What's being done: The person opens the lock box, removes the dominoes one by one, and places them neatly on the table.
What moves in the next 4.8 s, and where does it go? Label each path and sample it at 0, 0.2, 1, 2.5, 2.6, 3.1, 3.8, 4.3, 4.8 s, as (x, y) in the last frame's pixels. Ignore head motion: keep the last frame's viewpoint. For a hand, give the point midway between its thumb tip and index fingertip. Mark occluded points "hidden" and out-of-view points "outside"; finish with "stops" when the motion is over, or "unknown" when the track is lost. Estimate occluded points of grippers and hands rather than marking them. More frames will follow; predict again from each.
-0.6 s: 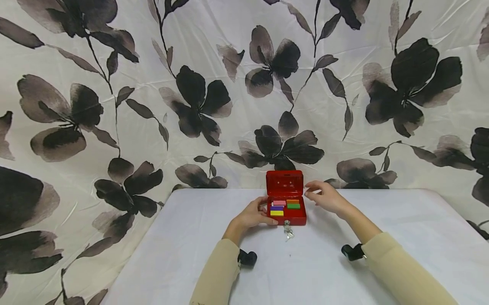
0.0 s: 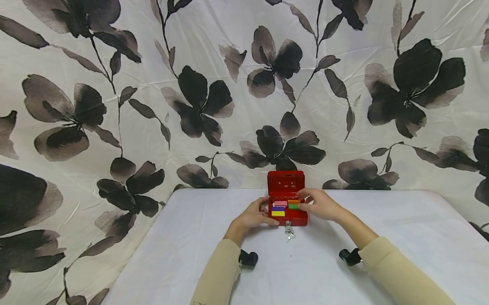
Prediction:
right hand: (289, 200) (286, 203) (277, 208) (272, 213) (271, 213) (271, 215) (273, 216) (276, 215) (272, 211)

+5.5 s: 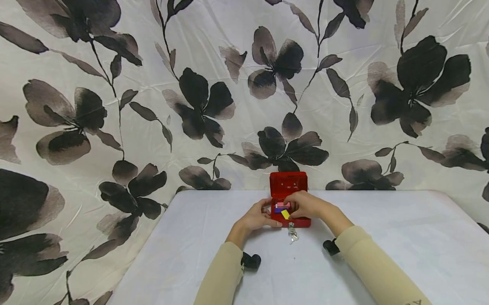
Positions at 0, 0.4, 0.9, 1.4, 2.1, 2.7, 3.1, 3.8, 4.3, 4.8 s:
yellow domino: (286, 214) (286, 214) (285, 214) (285, 214) (287, 214) (289, 211) (292, 208) (309, 203) (318, 204) (319, 207)
right hand: (279, 211) (279, 212) (278, 213) (278, 213) (280, 215) (281, 211) (283, 209) (300, 205) (310, 205) (311, 208)

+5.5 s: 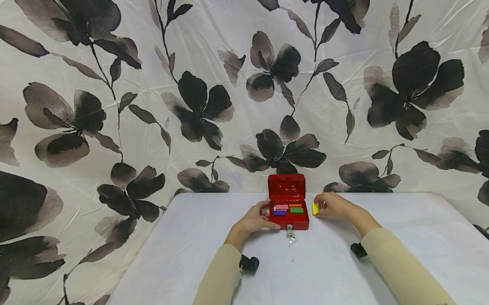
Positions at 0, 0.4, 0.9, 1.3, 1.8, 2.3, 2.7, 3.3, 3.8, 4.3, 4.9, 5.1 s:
right hand: (306, 210) (306, 210) (306, 210) (306, 210) (311, 210) (309, 210) (298, 208) (283, 210) (279, 213) (276, 215) stops

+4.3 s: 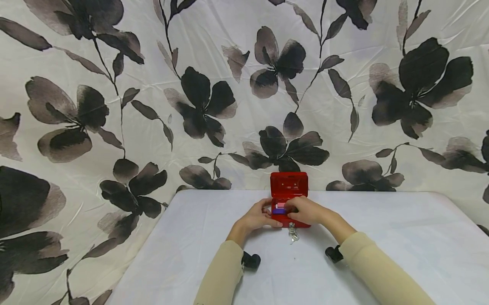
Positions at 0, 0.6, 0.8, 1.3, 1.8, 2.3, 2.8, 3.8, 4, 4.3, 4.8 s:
purple domino: (280, 212) (279, 214) (280, 215) (279, 215) (278, 215) (277, 214) (278, 214) (290, 208) (293, 208) (298, 207) (310, 206)
right hand: (278, 213) (277, 213) (277, 214) (276, 214) (271, 214) (270, 214) (270, 213) (280, 209) (284, 209) (289, 208) (300, 206)

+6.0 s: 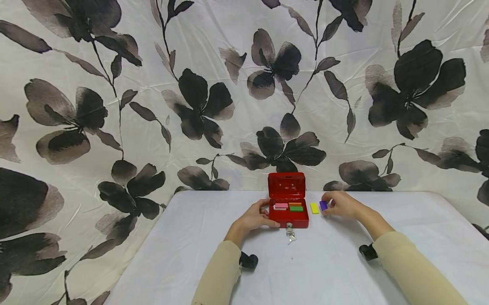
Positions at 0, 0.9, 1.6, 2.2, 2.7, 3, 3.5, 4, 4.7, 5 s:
right hand: (312, 208) (312, 208) (311, 208) (314, 208) (314, 206) (308, 205) (294, 207) (289, 211) stops

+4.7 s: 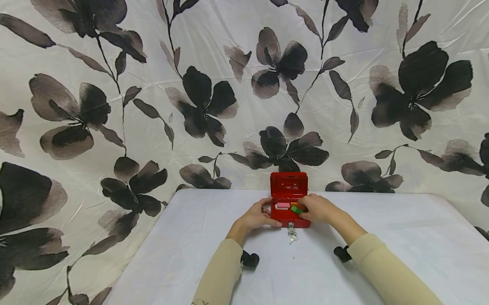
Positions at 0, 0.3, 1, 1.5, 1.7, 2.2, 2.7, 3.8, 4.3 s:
green domino: (296, 210) (296, 210) (296, 211) (295, 212) (296, 212) (296, 212) (296, 212) (306, 205) (322, 205)
right hand: (291, 212) (290, 211) (289, 210) (288, 211) (287, 211) (287, 211) (288, 212) (298, 205) (312, 205)

